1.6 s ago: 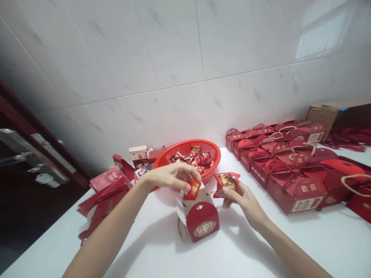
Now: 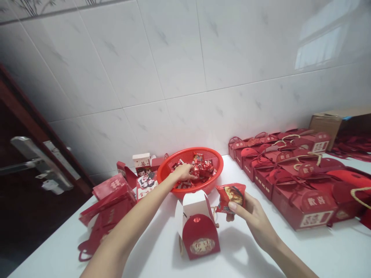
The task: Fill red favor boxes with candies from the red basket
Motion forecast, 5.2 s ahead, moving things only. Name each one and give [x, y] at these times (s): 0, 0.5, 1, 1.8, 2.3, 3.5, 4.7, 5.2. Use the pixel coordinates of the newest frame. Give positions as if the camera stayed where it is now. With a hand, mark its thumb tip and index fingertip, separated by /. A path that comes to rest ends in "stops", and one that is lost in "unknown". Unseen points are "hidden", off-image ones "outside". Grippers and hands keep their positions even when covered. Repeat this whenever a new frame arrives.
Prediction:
red favor box with rope handles: [198, 229] [198, 229] [198, 229] [198, 229] [200, 234] [199, 235] [203, 244] [202, 240]
red snack packet with gold picture: [231, 198] [231, 197] [230, 198] [222, 191] [190, 199] [196, 220] hidden hidden
left hand: [195, 179]/[195, 173] [185, 163]/[184, 168] [192, 167]/[179, 173] [185, 205]/[184, 209] [190, 253]/[189, 245] [190, 241]/[190, 221] [203, 213]/[202, 210] [202, 235]/[200, 224]
right hand: [229, 201]/[225, 199] [229, 201]/[224, 199] [228, 200]/[224, 197] [221, 192]/[218, 182] [188, 206]/[184, 193] [202, 238]/[202, 234] [207, 228]/[207, 219] [212, 217]/[212, 220]

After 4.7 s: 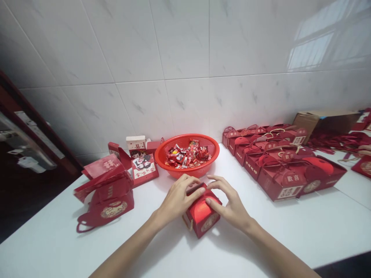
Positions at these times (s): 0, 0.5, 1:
red favor box with rope handles: [202, 212] [200, 209] [193, 200]
left hand: [203, 186]/[201, 186] [203, 203]/[199, 196] [195, 191]/[192, 179]
right hand: [207, 198]/[207, 191] [210, 191]/[208, 194] [219, 176]/[219, 180]

